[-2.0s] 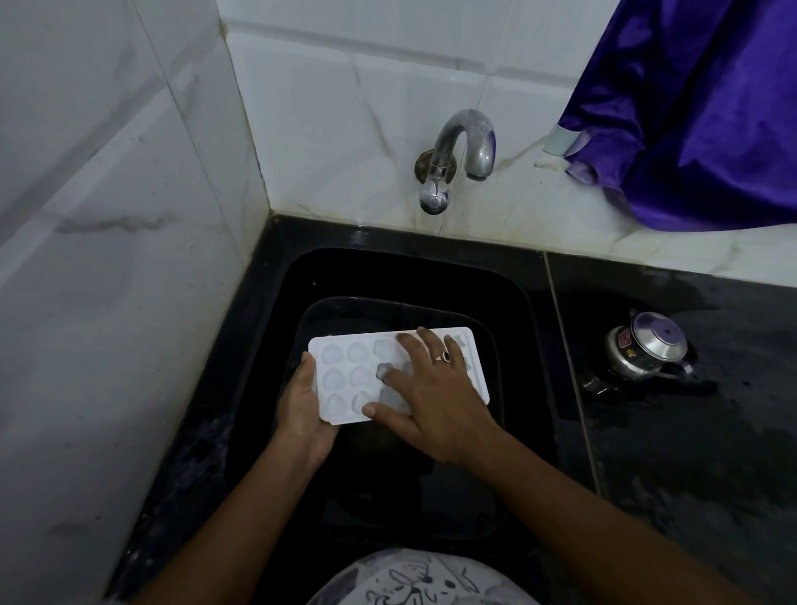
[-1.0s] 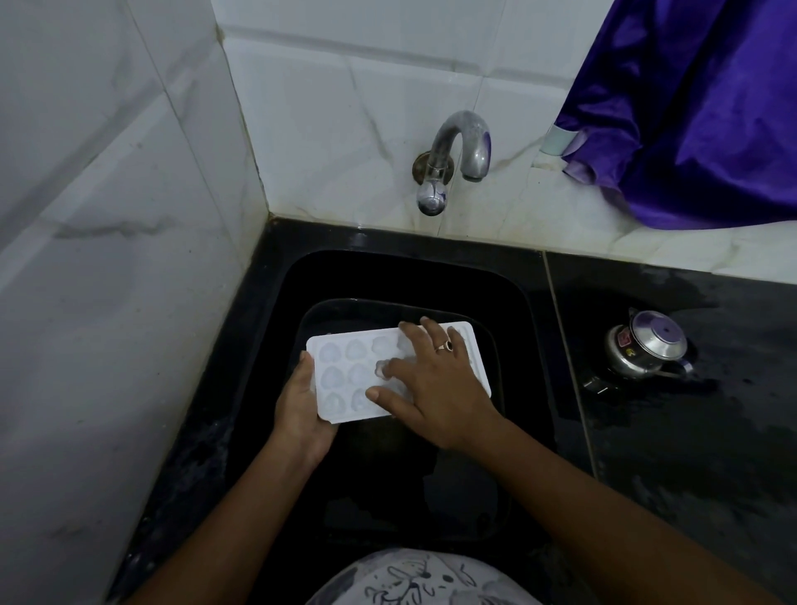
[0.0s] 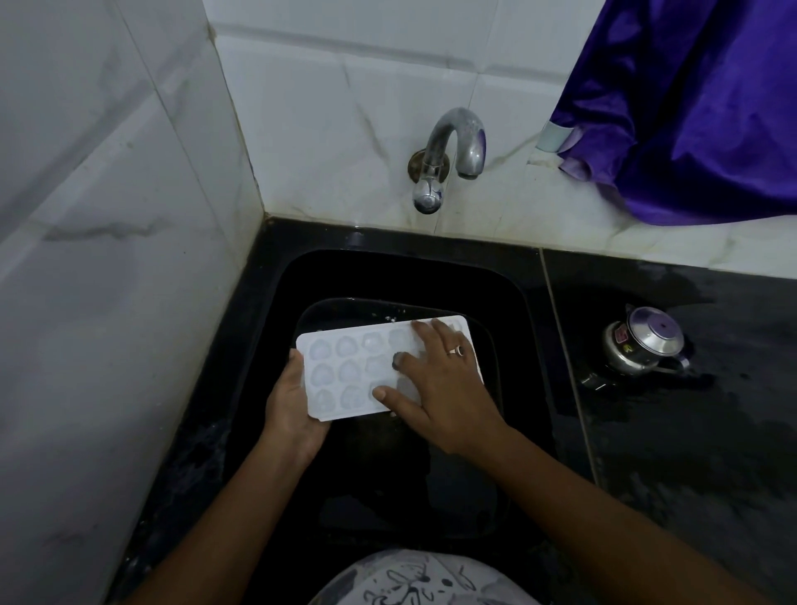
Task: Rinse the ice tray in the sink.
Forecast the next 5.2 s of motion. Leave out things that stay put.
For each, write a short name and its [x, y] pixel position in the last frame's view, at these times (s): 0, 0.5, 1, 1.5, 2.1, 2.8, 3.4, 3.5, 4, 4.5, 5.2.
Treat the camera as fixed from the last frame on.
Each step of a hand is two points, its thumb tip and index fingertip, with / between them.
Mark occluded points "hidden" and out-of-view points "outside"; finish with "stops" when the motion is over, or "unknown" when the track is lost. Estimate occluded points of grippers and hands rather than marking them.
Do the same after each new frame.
right hand: [384, 385]/[396, 363] [387, 380]/[397, 359] [384, 385]/[399, 365] [388, 373]/[400, 359] [390, 374]/[398, 357] [388, 372]/[400, 359] [389, 373]/[401, 360] [382, 380]/[398, 360] [408, 373]/[418, 357] [406, 359]/[413, 367] [402, 375]/[415, 361]

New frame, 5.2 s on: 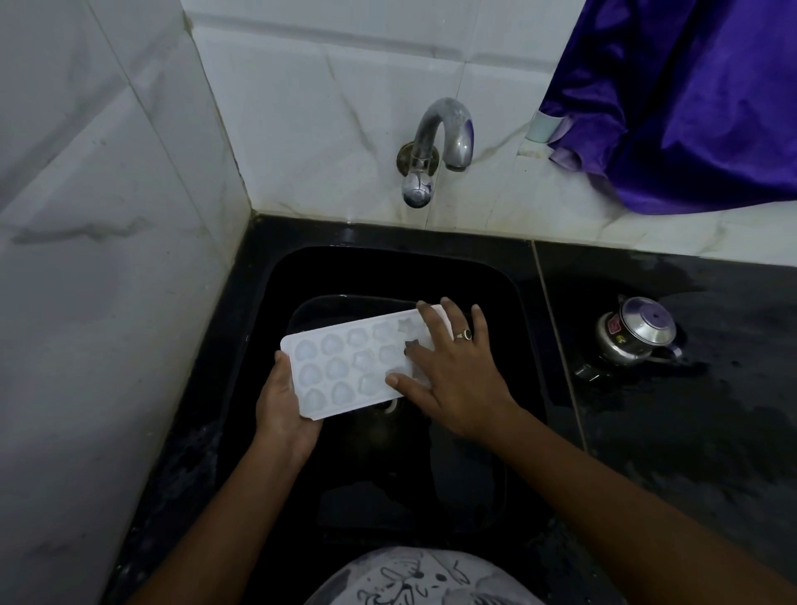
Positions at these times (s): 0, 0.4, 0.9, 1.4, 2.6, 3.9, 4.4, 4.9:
right hand: [395, 372]/[408, 357] [394, 366]/[419, 361] [403, 373]/[413, 353] [400, 365]/[411, 353] [400, 373]/[410, 353] [415, 370]/[424, 347] [417, 364]/[429, 347] [417, 359]/[434, 350]

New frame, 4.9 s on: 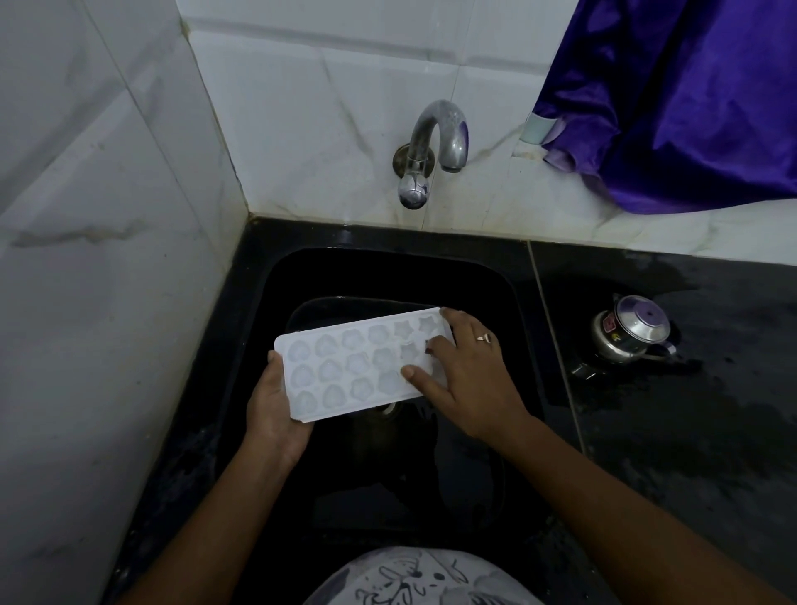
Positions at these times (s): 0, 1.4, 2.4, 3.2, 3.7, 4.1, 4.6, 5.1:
right hand: [415, 359]/[431, 350] [425, 388]/[434, 368] [422, 386]/[434, 369] [426, 381]/[436, 371] [424, 387]/[434, 370] [418, 394]/[434, 373] [420, 388]/[435, 371] [414, 396]/[433, 360]

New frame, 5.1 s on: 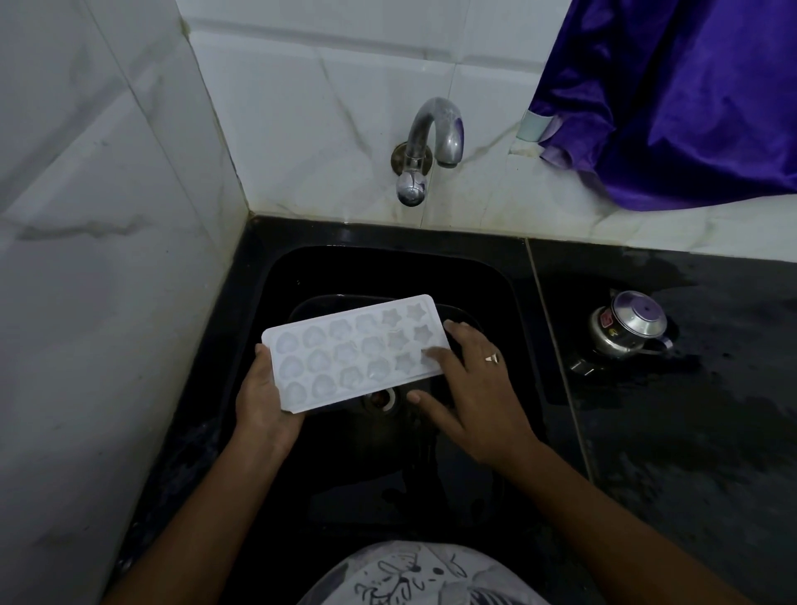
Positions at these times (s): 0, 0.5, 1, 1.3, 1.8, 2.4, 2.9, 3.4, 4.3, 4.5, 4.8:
white plastic ice tray: [356, 353] [364, 358] [361, 359] [360, 356] [360, 356] [368, 357] [366, 355] [366, 353] [377, 346] stops
left hand: [264, 344]/[304, 341] [272, 343]/[312, 343] [269, 344]/[310, 343] [267, 344]/[308, 342] [268, 343]/[308, 341] [273, 343]/[313, 343] [271, 343]/[310, 342] [274, 340]/[314, 340] [280, 336]/[322, 335] stops
right hand: [411, 389]/[431, 354] [398, 388]/[410, 369] [396, 392]/[408, 369] [395, 392]/[408, 366] [395, 399]/[410, 367] [392, 389]/[413, 375] [392, 391]/[412, 371] [382, 393]/[402, 369] [369, 382]/[392, 372] [380, 381]/[395, 365] [382, 385]/[397, 365]

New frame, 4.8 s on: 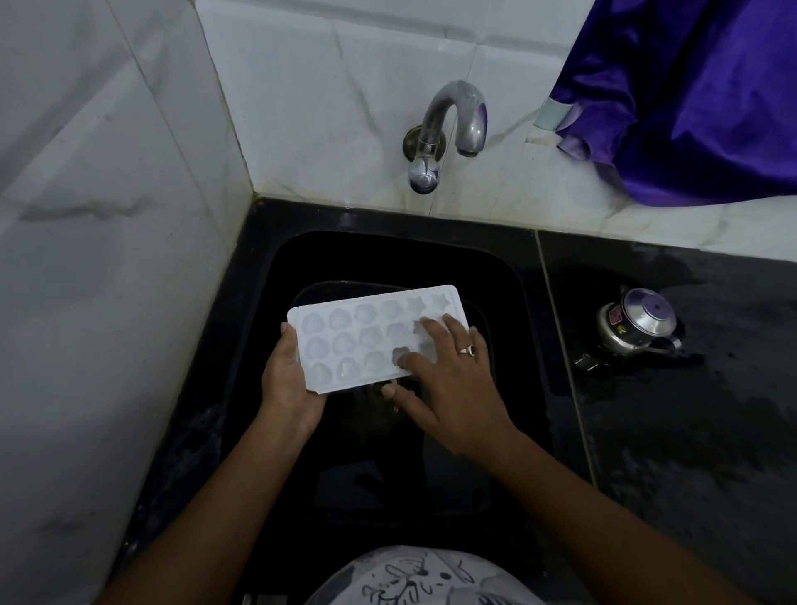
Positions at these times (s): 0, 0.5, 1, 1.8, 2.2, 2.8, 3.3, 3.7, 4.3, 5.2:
white plastic ice tray: [380, 338] [390, 340] [398, 338] [408, 338] [402, 340] [411, 342] [408, 345] [412, 344] [392, 349] [388, 330]
left hand: [288, 324]/[328, 324] [293, 333]/[334, 331] [306, 340]/[343, 334] [312, 354]/[344, 344] [310, 357]/[342, 346] [315, 360]/[348, 349] [313, 364]/[348, 352] [310, 357]/[350, 348] [291, 346]/[335, 342] [285, 321]/[330, 319]
right hand: [391, 378]/[405, 357] [395, 382]/[412, 362] [432, 374]/[434, 355] [437, 384]/[436, 359] [442, 385]/[436, 359] [440, 385]/[438, 362] [445, 382]/[442, 362] [418, 410]/[416, 378] [381, 409]/[389, 379] [363, 380]/[379, 358]

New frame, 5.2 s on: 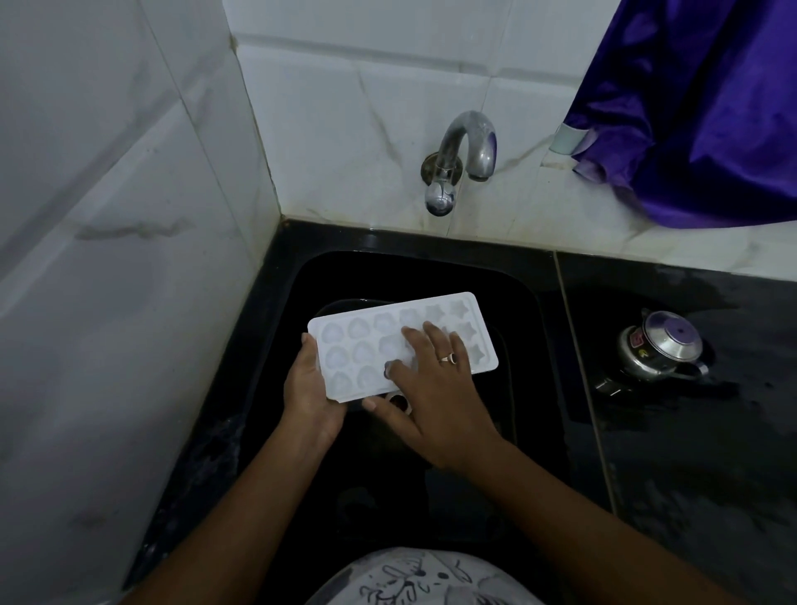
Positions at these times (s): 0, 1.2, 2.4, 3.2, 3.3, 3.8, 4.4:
white plastic ice tray: [402, 347] [415, 342] [412, 335] [423, 345] [425, 343] [424, 344] [432, 347]
left hand: [303, 335]/[347, 334] [319, 330]/[361, 329] [321, 325]/[363, 324] [332, 328]/[375, 334] [334, 329]/[377, 335] [331, 329]/[372, 333] [341, 330]/[386, 339]
right hand: [375, 394]/[391, 374] [390, 387]/[404, 367] [391, 384]/[405, 360] [377, 389]/[391, 377] [375, 394]/[391, 381] [375, 390]/[390, 374] [362, 400]/[371, 384]

